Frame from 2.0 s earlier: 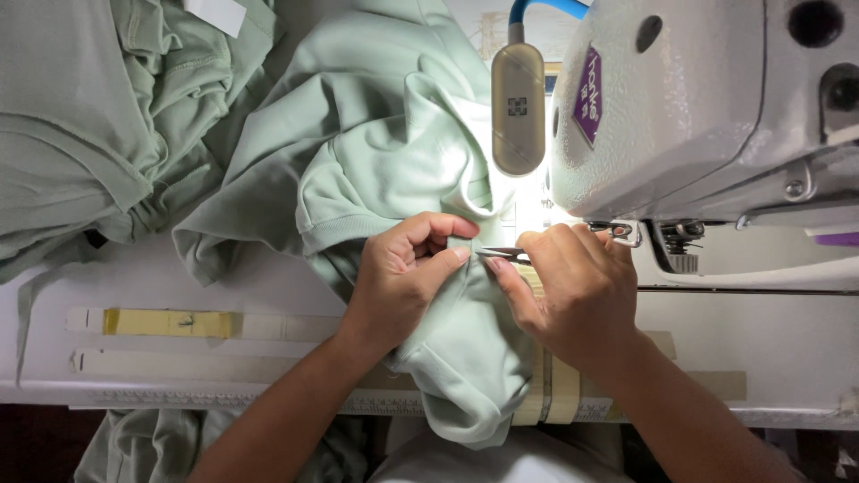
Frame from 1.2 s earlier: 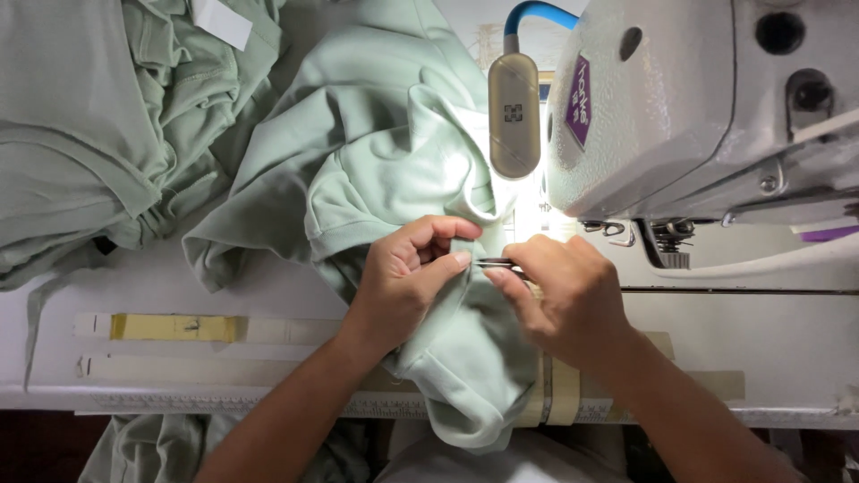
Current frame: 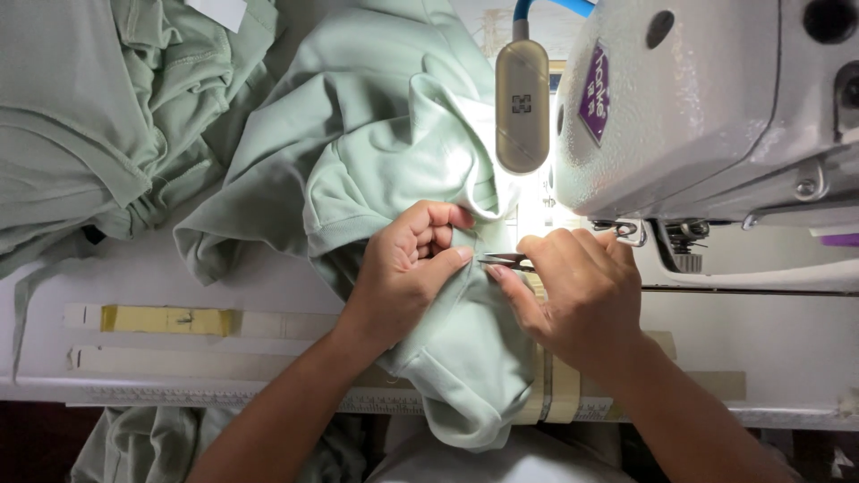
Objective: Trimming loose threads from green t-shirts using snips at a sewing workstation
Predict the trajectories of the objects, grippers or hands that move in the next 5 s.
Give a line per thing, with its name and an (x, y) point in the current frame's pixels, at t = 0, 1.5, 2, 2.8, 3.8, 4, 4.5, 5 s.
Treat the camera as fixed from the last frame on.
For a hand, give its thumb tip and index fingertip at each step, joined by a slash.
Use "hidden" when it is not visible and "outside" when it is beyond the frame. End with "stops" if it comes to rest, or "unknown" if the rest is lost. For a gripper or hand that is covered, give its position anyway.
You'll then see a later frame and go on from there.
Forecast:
light green t-shirt: (397, 192) (395, 187) (393, 191) (397, 195) (401, 189) (389, 215) (371, 242) (382, 196)
black thread snips: (517, 260) (498, 303) (507, 262) (503, 267) (539, 279) outside (576, 425) (493, 391)
left hand: (463, 249)/(467, 222) (451, 254)/(463, 220) (458, 259)/(466, 215) (457, 265)/(470, 215) (451, 253)/(462, 221) (420, 314)/(415, 256) (397, 332)/(368, 268) (444, 250)/(457, 202)
right hand: (492, 266)/(524, 247) (500, 292)/(482, 259) (487, 273)/(509, 251) (486, 273)/(507, 256) (506, 285)/(515, 287) (629, 482)/(598, 473) outside (533, 371)/(452, 320)

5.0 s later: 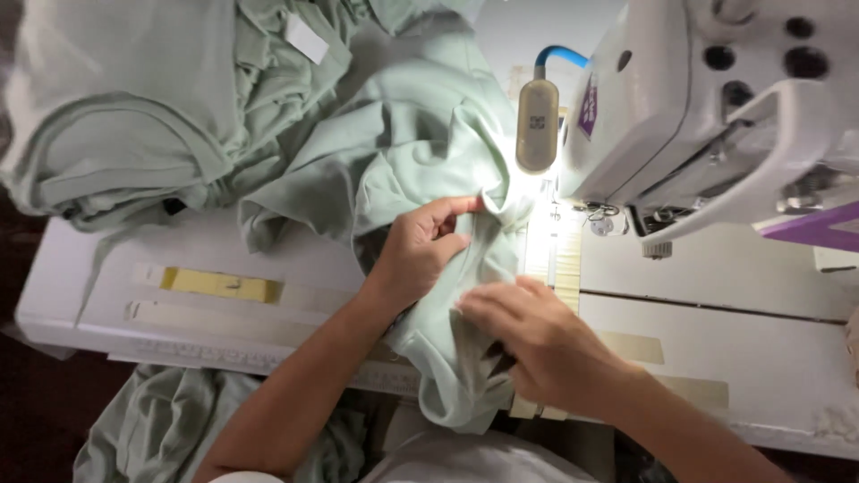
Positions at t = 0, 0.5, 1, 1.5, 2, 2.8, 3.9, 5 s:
light green t-shirt: (423, 188) (436, 194) (435, 192) (437, 195) (438, 197) (440, 195) stops
black thread snips: (499, 357) (515, 245) (515, 250) (513, 250) (506, 250) (515, 252) (546, 262) (516, 251)
left hand: (468, 236)/(482, 199) (477, 241)/(488, 201) (476, 239)/(486, 197) (473, 241)/(486, 199) (474, 251)/(486, 210) (477, 251)/(487, 206) (475, 243)/(494, 196) (478, 242)/(487, 192)
right hand: (534, 347)/(470, 292) (499, 253)/(526, 238) (501, 253)/(528, 247) (500, 252)/(526, 248) (498, 254)/(515, 250) (505, 255)/(523, 251) (516, 249)/(519, 267) (505, 256)/(523, 245)

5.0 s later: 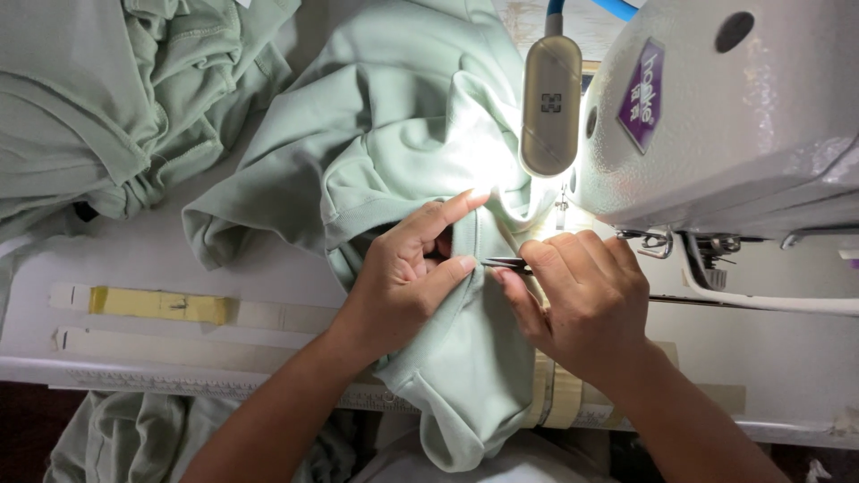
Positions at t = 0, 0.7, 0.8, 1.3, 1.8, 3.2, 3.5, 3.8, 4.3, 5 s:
black thread snips: (517, 264) (511, 264) (510, 263) (514, 273) (547, 282) (523, 259) (520, 260) (514, 274) (558, 264) (570, 253)
left hand: (469, 258)/(479, 191) (472, 258)/(487, 188) (474, 259)/(487, 189) (473, 263)/(481, 190) (471, 271)/(490, 197) (472, 250)/(472, 195) (475, 252)/(476, 194) (478, 253)/(478, 198) (481, 258)/(489, 215) (488, 279)/(501, 254)
right hand: (503, 272)/(526, 256) (503, 272)/(520, 257) (501, 272)/(518, 255) (507, 279)/(515, 268) (507, 273)/(524, 301) (504, 269)/(532, 251) (502, 268)/(528, 250) (508, 282)/(517, 266) (513, 254)/(519, 283) (528, 237)/(539, 240)

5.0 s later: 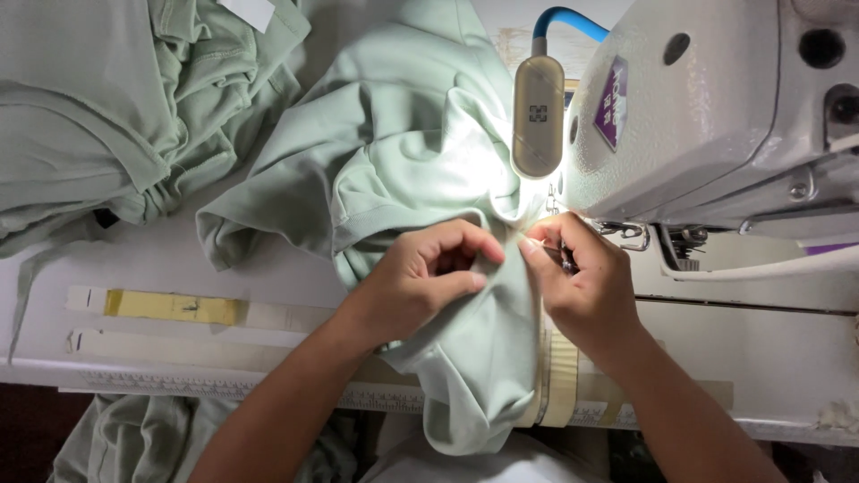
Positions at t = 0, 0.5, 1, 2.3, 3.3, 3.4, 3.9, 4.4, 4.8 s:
light green t-shirt: (416, 199) (414, 194) (414, 196) (414, 195) (418, 197) (419, 198) (408, 231) (400, 442) outside
black thread snips: (561, 256) (518, 260) (524, 258) (521, 273) (524, 281) (524, 286) (570, 377) outside hidden
left hand: (485, 279)/(497, 256) (472, 266)/(477, 222) (469, 265)/(474, 223) (470, 270)/(483, 227) (475, 270)/(488, 227) (474, 270)/(488, 227) (455, 314)/(473, 258) outside/(456, 479) outside
right hand: (522, 241)/(532, 244) (498, 275)/(521, 251) (499, 273)/(525, 252) (503, 279)/(514, 268) (505, 286)/(518, 267) (511, 286)/(519, 270) (488, 314)/(508, 330) (478, 457)/(432, 443) outside

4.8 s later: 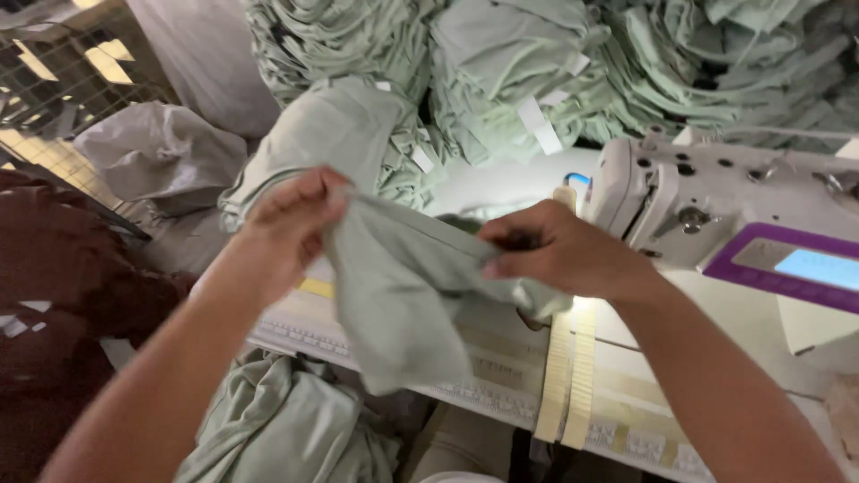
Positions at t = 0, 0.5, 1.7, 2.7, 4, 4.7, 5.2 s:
light green t-shirt: (409, 275) (347, 173) (428, 300) (450, 306) (446, 311) stops
black thread snips: (517, 241) (462, 217) (774, 315) hidden (583, 309) (581, 299) (582, 295)
left hand: (336, 196)/(336, 196) (453, 106)/(451, 95) (528, 279)/(544, 275) (574, 366)/(567, 281) (572, 376)/(565, 279) stops
right hand: (485, 266)/(477, 256) (411, 235)/(447, 260) (547, 353)/(537, 352) (757, 373)/(744, 359) (586, 345)/(609, 346) (582, 335)/(601, 335) (586, 325)/(611, 328)

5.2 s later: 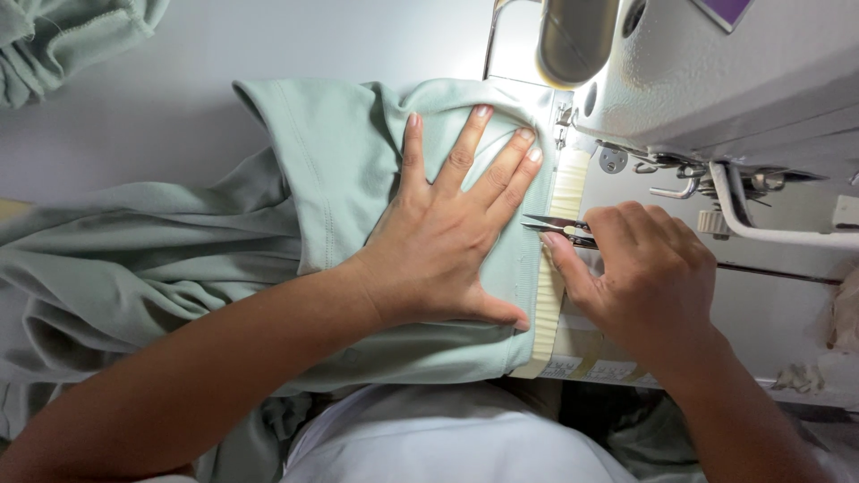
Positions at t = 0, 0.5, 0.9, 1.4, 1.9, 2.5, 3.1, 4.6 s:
black thread snips: (569, 231) (565, 231) (578, 242) (559, 289) (545, 306) (543, 302) (569, 271) (566, 298)
right hand: (555, 231)/(596, 240) (548, 232)/(595, 238) (546, 253)/(569, 225) (574, 276)/(551, 257) (560, 297)/(534, 271) (536, 295)/(535, 283) (574, 263)/(560, 260) (549, 294)/(582, 284)

